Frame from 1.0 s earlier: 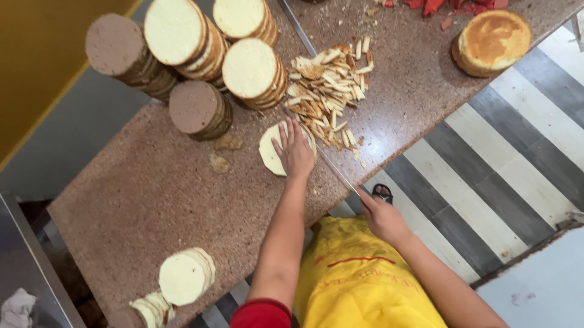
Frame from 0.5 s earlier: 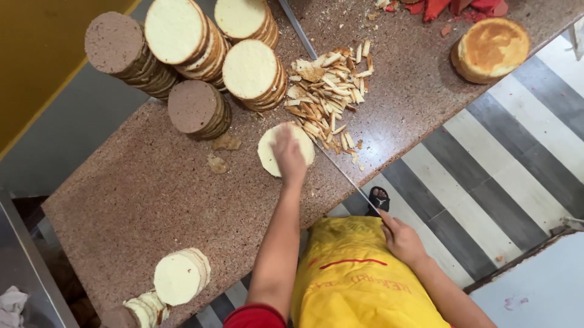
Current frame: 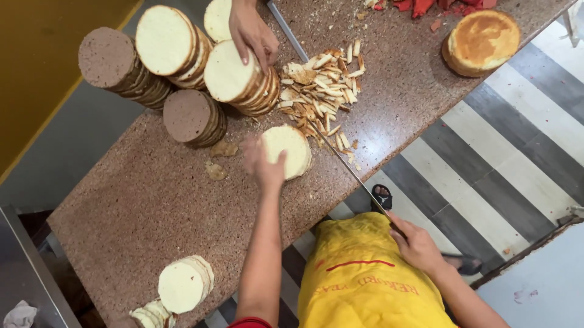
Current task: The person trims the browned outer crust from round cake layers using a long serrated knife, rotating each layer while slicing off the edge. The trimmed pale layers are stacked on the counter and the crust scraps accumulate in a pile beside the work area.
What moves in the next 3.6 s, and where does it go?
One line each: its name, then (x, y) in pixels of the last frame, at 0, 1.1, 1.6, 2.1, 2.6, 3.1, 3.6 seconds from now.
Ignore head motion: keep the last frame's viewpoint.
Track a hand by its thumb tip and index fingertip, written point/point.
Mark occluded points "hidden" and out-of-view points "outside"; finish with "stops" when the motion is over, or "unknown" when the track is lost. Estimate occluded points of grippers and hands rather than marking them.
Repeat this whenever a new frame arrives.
pale round cake layer stack: (286, 152) (286, 152) (287, 156) (288, 153) (287, 153) (287, 152) (289, 177)
long serrated knife: (356, 177) (362, 178) (347, 176) (333, 170) (343, 182) (347, 179) (357, 171)
left hand: (287, 154)/(260, 136) (287, 152)/(259, 141) (295, 153)/(276, 134) (305, 141)/(297, 126) (305, 140)/(296, 125) (277, 153)/(274, 153) (278, 189)/(273, 175)
right hand: (391, 233)/(388, 211) (385, 216)/(383, 199) (384, 236)/(381, 213) (361, 213)/(357, 194) (377, 232)/(373, 213) (379, 224)/(375, 205) (401, 226)/(397, 206)

